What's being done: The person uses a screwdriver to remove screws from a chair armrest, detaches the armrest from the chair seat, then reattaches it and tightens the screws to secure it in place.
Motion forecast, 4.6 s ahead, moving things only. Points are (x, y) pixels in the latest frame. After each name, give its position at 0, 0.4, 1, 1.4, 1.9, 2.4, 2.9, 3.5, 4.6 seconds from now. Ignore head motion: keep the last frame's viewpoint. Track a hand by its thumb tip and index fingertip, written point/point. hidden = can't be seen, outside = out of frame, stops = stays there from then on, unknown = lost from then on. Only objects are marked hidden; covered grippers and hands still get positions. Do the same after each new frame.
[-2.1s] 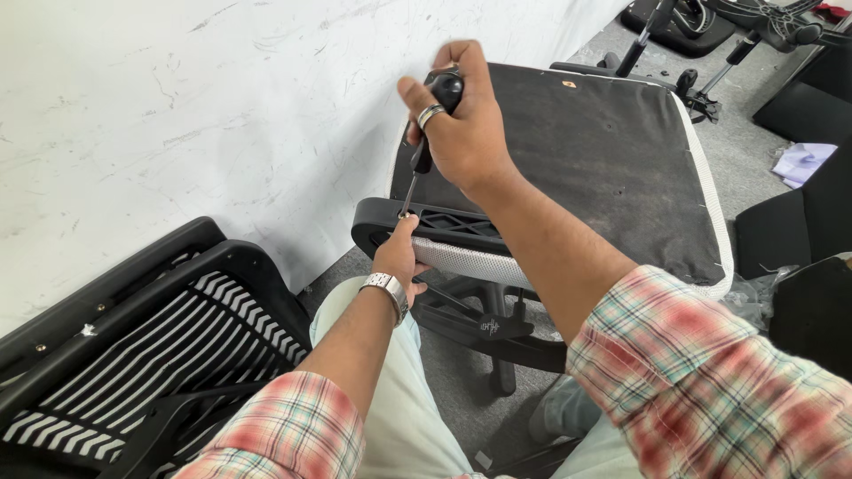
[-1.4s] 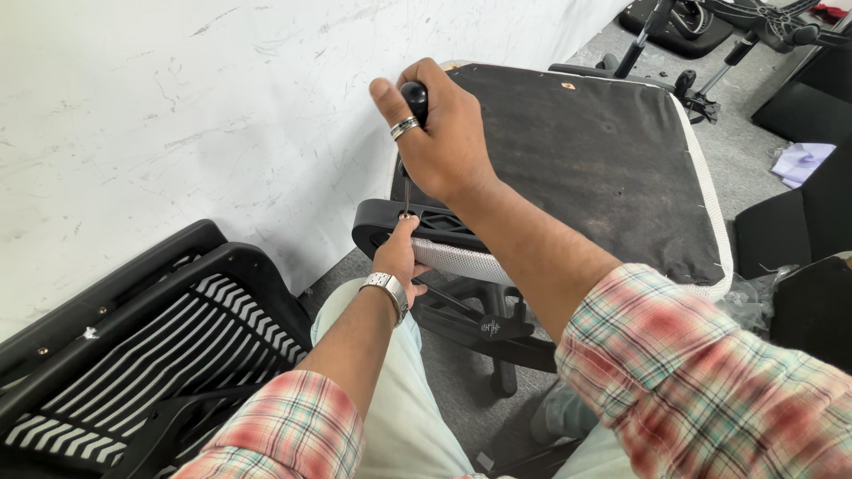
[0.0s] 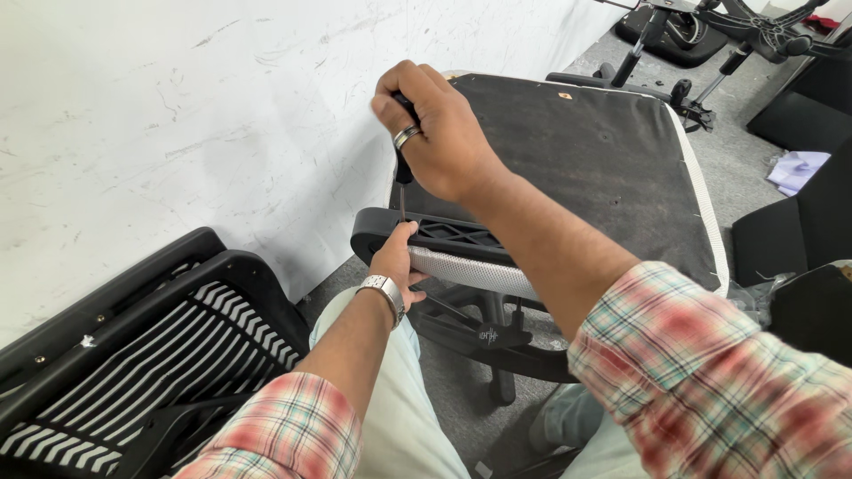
black-handled screwdriver: (403, 149) (402, 147) (410, 147) (410, 144) (410, 147) (423, 138) (532, 129) (658, 199) (628, 287)
black plastic armrest: (458, 282) (456, 283) (458, 283) (459, 281) (458, 281) (459, 283) (475, 281) (472, 279) (468, 275)
left hand: (414, 222)/(413, 243) (428, 224)/(417, 244) (431, 224)/(420, 244) (430, 224)/(418, 244) (431, 224)/(419, 245) (431, 224)/(415, 242) (425, 236)/(422, 235) (497, 254)/(465, 254) (513, 238)/(514, 252)
right hand: (375, 98)/(379, 95) (376, 126)/(387, 92) (384, 129)/(403, 100) (403, 111)/(391, 77) (376, 123)/(397, 88) (405, 107)/(418, 74) (531, 77)/(543, 48) (635, 133)/(644, 123) (578, 226)/(561, 235)

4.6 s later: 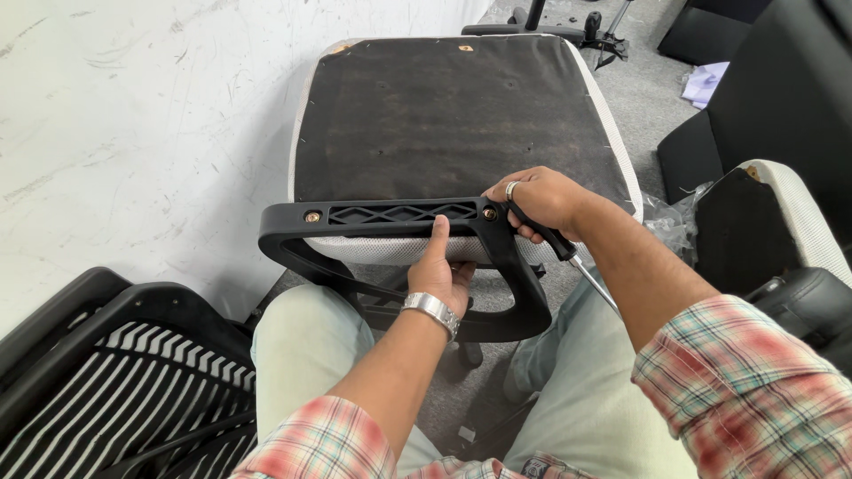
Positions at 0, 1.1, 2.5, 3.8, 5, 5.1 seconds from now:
black-handled screwdriver: (556, 242) (533, 126) (527, 136) (520, 141) (486, 128) (491, 127)
right hand: (496, 192)/(485, 205) (528, 34)/(536, 60) (552, 62)/(533, 92) (528, 79)/(516, 108) (478, 94)/(465, 59) (474, 85)/(470, 49)

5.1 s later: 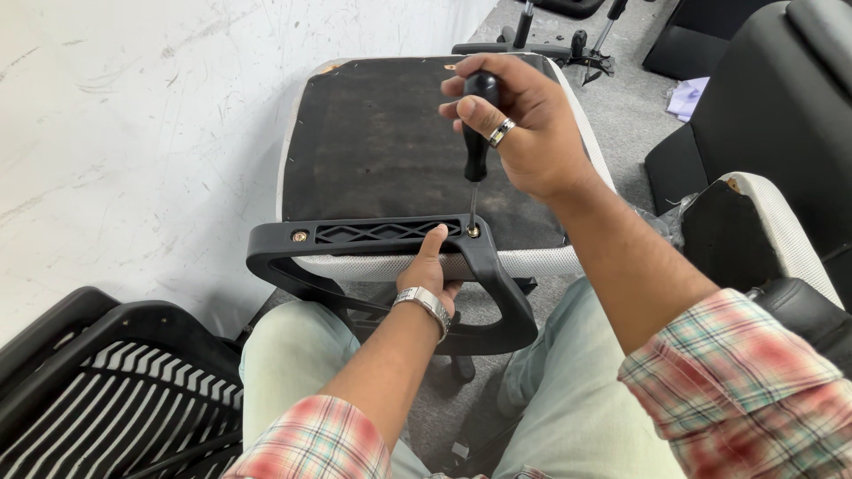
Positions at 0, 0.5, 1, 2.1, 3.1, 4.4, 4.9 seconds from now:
black-handled screwdriver: (478, 144) (482, 148) (479, 145) (481, 149) (498, 144) (495, 146) (491, 145)
right hand: (461, 104)/(457, 70) (484, 102)/(466, 72) (484, 110)/(472, 76) (465, 113)/(462, 78) (491, 102)/(492, 98) (486, 103)/(484, 101) (487, 99)/(484, 100)

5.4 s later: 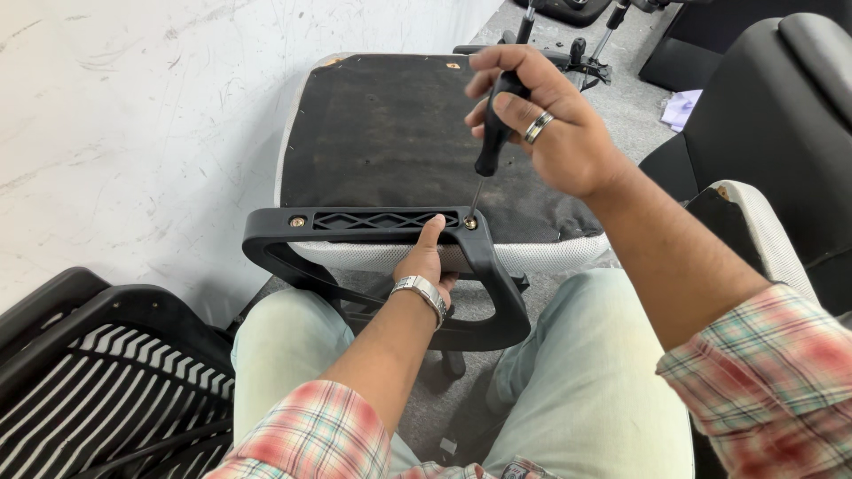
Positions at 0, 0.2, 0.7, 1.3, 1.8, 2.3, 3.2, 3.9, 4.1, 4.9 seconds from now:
right hand: (502, 98)/(477, 71) (504, 97)/(486, 61) (483, 102)/(504, 69) (487, 111)/(491, 57) (489, 110)/(494, 71) (472, 107)/(494, 64) (484, 87)/(513, 60) (498, 85)/(489, 62) (487, 85)/(488, 61) (502, 55)/(476, 76)

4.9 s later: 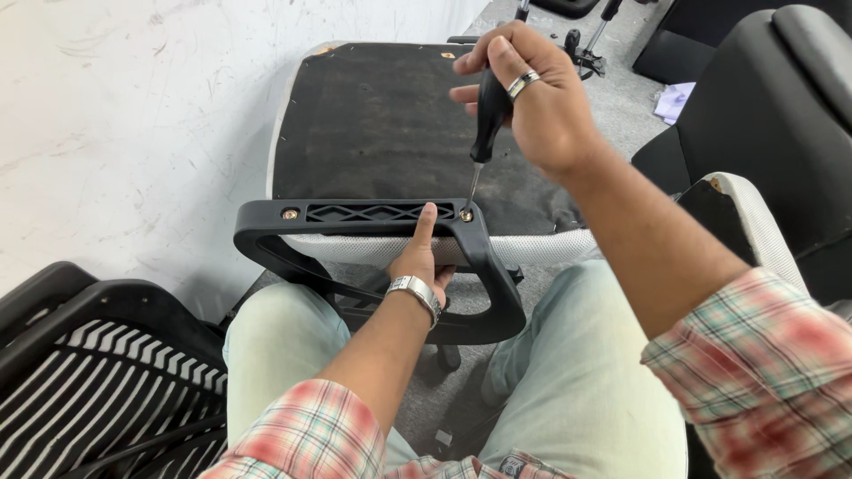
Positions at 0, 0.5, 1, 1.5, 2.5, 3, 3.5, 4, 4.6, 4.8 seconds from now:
left hand: (432, 205)/(420, 238) (412, 205)/(391, 248) (412, 204)/(402, 238) (407, 206)/(375, 261) (370, 205)/(363, 241) (376, 205)/(360, 236) stops
right hand: (499, 43)/(473, 65) (505, 30)/(507, 71) (489, 10)/(476, 63) (461, 74)/(461, 90) (492, 38)/(491, 67) (492, 80)/(496, 107) (490, 63)/(506, 92) (481, 37)/(485, 76) (489, 35)/(477, 69) (492, 60)/(507, 87)

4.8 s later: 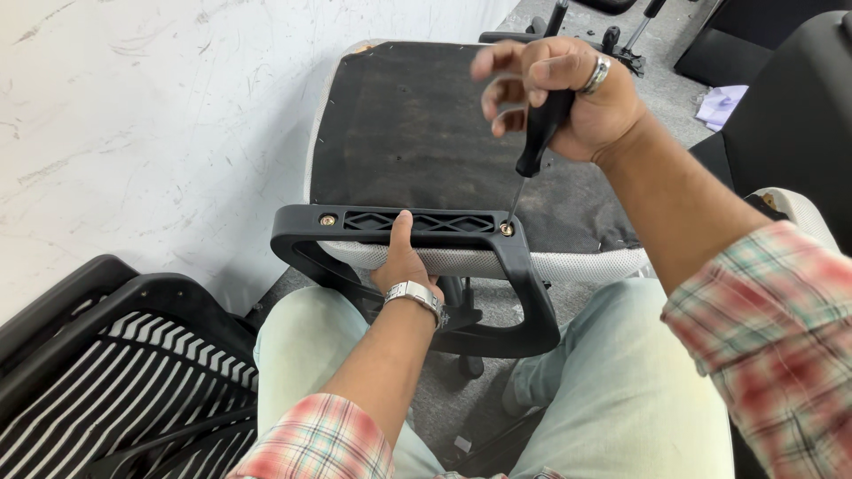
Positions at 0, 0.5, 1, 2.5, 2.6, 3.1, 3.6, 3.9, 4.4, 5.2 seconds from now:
black-handled screwdriver: (538, 136) (541, 138) (527, 139) (537, 148) (536, 148) (534, 144) (547, 130) (552, 101) (469, 115) (388, 137)
black plastic armrest: (417, 274) (416, 275) (413, 275) (412, 273) (413, 273) (413, 273) (423, 265) (432, 256) (455, 258) (451, 264)
chair seat with black underside and white edge: (471, 152) (471, 152) (471, 152) (471, 152) (471, 152) (471, 152) (482, 144) (494, 138) (516, 136) (500, 142)
brass screw: (328, 220) (328, 220) (328, 220) (328, 220) (328, 220) (328, 220) (328, 220) (328, 220) (328, 220) (371, 213)
brass screw: (506, 229) (506, 230) (505, 229) (511, 230) (511, 229) (510, 228) (521, 218) (535, 207) stops
left hand: (407, 215)/(383, 239) (405, 214)/(385, 232) (401, 215)/(382, 239) (389, 206)/(393, 242) (390, 206)/(394, 241) (391, 208)/(388, 256) (398, 197)/(403, 234) (412, 188)/(421, 219) (417, 210)/(403, 235) (345, 201)/(385, 217)
right hand: (535, 73)/(548, 100) (542, 64)/(546, 91) (523, 48)/(528, 87) (533, 63)/(540, 103) (531, 62)/(539, 103) (532, 39)/(527, 81) (556, 29)/(551, 62) outside/(569, 33) (482, 17)/(477, 51) (380, 76)/(378, 86)

